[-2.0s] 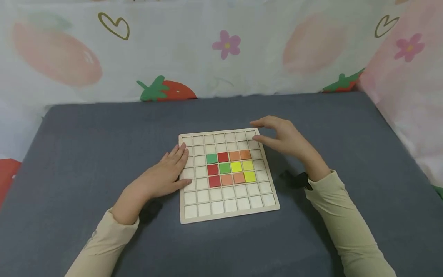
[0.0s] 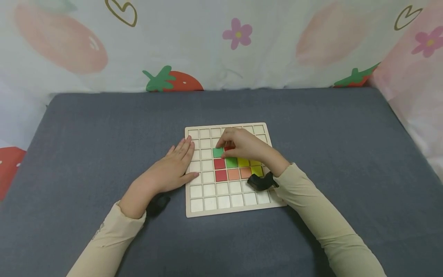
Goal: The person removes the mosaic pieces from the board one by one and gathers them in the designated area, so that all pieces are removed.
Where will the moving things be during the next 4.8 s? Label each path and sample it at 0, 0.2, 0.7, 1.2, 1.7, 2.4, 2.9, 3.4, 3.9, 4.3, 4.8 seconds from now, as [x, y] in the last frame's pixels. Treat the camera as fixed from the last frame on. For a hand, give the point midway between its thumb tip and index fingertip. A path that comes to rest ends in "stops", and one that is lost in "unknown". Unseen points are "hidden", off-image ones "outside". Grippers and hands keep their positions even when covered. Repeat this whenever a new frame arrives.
green square tile: [218, 153] [218, 153] [218, 153] [218, 153] [218, 153] [218, 154] [224, 151] [238, 146] [250, 148] [258, 143] [266, 139]
right hand: [217, 152] [217, 153] [216, 153] [217, 153] [217, 152] [216, 151] [223, 147] [236, 142] [247, 143] [255, 140] [262, 135]

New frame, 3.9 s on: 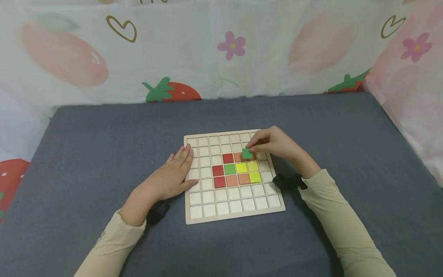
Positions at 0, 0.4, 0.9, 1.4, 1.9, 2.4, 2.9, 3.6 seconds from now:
green square tile: [247, 154] [255, 149] [262, 145] [266, 144] [271, 143] [274, 145] [275, 150] hidden
right hand: [244, 149] [252, 145] [259, 140] [261, 140] [267, 140] [269, 142] [270, 145] unknown

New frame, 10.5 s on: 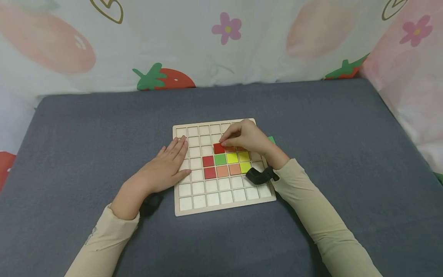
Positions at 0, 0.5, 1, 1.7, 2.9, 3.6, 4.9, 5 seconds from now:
red square tile: [219, 148] [222, 147] [234, 145] [257, 140] [286, 139] [282, 139] stops
right hand: [219, 144] [221, 142] [234, 138] [254, 135] [280, 133] [276, 132] stops

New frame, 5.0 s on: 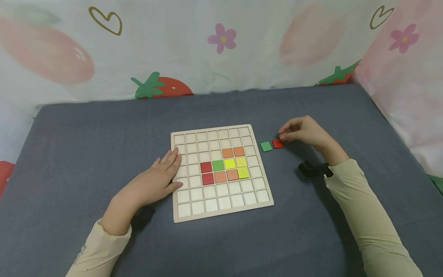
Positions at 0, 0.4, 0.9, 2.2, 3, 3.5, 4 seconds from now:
right hand: [273, 136] [267, 137] [254, 140] [228, 149] [225, 152] stops

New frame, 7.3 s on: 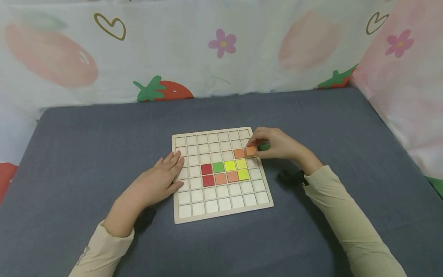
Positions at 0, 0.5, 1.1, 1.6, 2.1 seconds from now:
orange square tile: [251, 152] [266, 147] [284, 146] [289, 145] [288, 145]
right hand: [246, 151] [260, 148] [276, 146] [282, 145] [281, 145]

